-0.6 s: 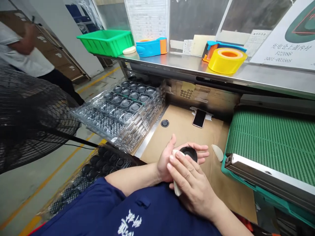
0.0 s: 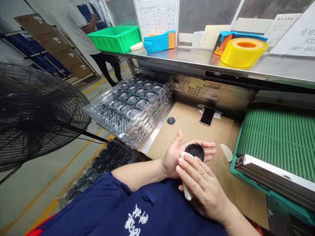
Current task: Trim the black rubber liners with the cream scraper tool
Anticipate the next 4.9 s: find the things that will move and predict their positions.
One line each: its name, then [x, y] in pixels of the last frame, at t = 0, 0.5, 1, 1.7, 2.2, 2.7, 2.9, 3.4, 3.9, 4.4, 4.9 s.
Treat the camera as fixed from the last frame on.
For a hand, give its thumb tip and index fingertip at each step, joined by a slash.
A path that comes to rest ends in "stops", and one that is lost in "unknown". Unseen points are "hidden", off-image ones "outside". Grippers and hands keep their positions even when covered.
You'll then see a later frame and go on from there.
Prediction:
cream scraper tool: [186, 178] [200, 168] [194, 186] [211, 183] [207, 189] [212, 187] [216, 175] [249, 182] [226, 187] [230, 188] [209, 191]
black rubber liner: [194, 153] [189, 155] [191, 150] [198, 163] [198, 158] [198, 160] [197, 161] [197, 158] [198, 163] [194, 159] [198, 159]
left hand: [181, 131]/[212, 149] [190, 138]/[208, 142] [186, 134]/[203, 140] [188, 137]/[216, 160] [192, 138]/[212, 153] [197, 147]/[216, 153] [198, 147]/[216, 152] [185, 134]/[218, 146] [195, 145]/[218, 150] [193, 144]/[214, 148] [195, 146]/[214, 151]
right hand: [184, 179]/[179, 164] [195, 174]/[193, 159] [192, 189]/[184, 173] [203, 181]/[198, 169] [204, 185]/[194, 170] [212, 178]/[201, 165] [212, 174]/[203, 162] [227, 175]/[236, 161] [221, 182]/[216, 166] [219, 185]/[216, 171] [204, 186]/[202, 173]

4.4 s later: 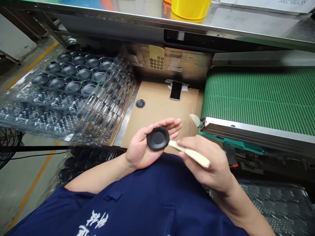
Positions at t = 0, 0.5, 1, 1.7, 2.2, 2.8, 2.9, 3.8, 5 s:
cream scraper tool: [190, 154] [173, 164] [171, 157] [195, 147] [176, 153] [204, 151] [208, 153] [187, 151] [188, 151]
black rubber liner: [158, 138] [160, 138] [164, 139] [160, 137] [162, 144] [161, 142] [160, 141] [157, 131] hidden
left hand: [155, 124]/[174, 121] [157, 125]/[174, 124] [155, 120]/[178, 133] [152, 118]/[173, 123] [163, 127]/[181, 128] [154, 120]/[180, 123] [151, 120]/[179, 122] [163, 132]/[163, 128] [143, 104]/[139, 99]
right hand: [182, 155]/[177, 144] [169, 161]/[164, 150] [167, 157]/[159, 145] [185, 146]/[185, 134] [178, 150]/[167, 138] [190, 154]/[192, 140] [195, 153]/[198, 141] [185, 150]/[183, 149] [185, 149]/[184, 149]

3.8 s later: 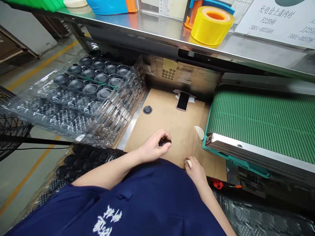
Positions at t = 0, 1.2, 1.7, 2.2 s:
cream scraper tool: [190, 163] [190, 164] [191, 165] [184, 156]
black rubber liner: [164, 141] hidden [156, 113] [145, 123]
black rubber liner: [147, 109] [148, 109] [157, 112] [137, 117]
left hand: [170, 143]/[170, 138] [150, 110]/[147, 106] [157, 108]/[160, 109] [136, 115]/[156, 119]
right hand: [187, 162]/[185, 161] [188, 162]/[186, 161] [189, 162]/[186, 160] [183, 158]/[183, 150]

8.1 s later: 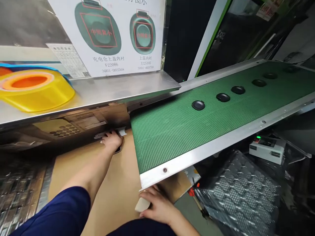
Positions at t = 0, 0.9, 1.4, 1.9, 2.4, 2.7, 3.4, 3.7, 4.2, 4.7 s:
cream scraper tool: [143, 205] [181, 207] [185, 196] [174, 222] outside outside outside outside outside outside
black rubber liner: [198, 105] [196, 106] [195, 106] [114, 208] outside outside outside outside outside outside
right hand: [139, 221]/[137, 198] [186, 213]/[176, 198] [192, 191]/[181, 187] [176, 213]/[168, 207] outside outside outside outside outside outside

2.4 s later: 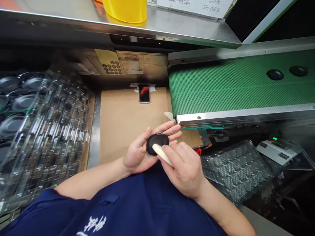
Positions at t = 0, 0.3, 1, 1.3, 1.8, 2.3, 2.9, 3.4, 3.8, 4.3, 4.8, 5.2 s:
cream scraper tool: [162, 153] [161, 152] [146, 160] [147, 159] [154, 158] [151, 149] [166, 143] [161, 157] [149, 165] [167, 148] [167, 148] [194, 150]
black rubber liner: [157, 144] [150, 147] [151, 148] [151, 148] [151, 146] [151, 148] [154, 152] [152, 147] [154, 145] [155, 150] [156, 150] [155, 146]
left hand: [151, 126]/[174, 124] [147, 134]/[166, 127] [141, 127]/[161, 143] [140, 127]/[161, 143] [137, 122]/[160, 139] [138, 126]/[164, 142] [155, 137]/[172, 137] [152, 132]/[168, 136] [151, 129]/[168, 136] [156, 137]/[173, 135] [157, 137]/[173, 135] [153, 131]/[172, 131]
right hand: [164, 154]/[162, 148] [160, 153]/[160, 155] [149, 159]/[148, 158] [149, 159]/[148, 160] [153, 160]/[150, 159] [152, 155]/[151, 153] [168, 149]/[166, 146] [162, 157]/[160, 156] [154, 165]/[152, 165] [169, 152]/[168, 148] [167, 151]/[166, 150] [185, 151]/[186, 146]

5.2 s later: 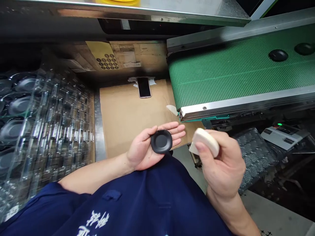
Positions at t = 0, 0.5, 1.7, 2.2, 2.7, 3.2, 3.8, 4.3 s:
cream scraper tool: [205, 143] [155, 158] [165, 153] [162, 175] [178, 158] [179, 159] [206, 158] [165, 164]
black rubber liner: [161, 142] [164, 136] [155, 134] [156, 133] [161, 145] [163, 147] [163, 145] [165, 141]
left hand: [158, 126]/[178, 124] [154, 118]/[175, 128] [154, 118]/[173, 117] [150, 115]/[168, 120] [162, 128]/[183, 129] [165, 131]/[184, 132] [156, 121]/[185, 127] [154, 120]/[183, 131]
right hand: [195, 144]/[196, 139] [161, 163]/[148, 155] [172, 156]/[158, 145] [164, 176]/[151, 166] [177, 155]/[168, 146] [181, 156]/[168, 147] [193, 155]/[200, 145] [172, 167]/[157, 157]

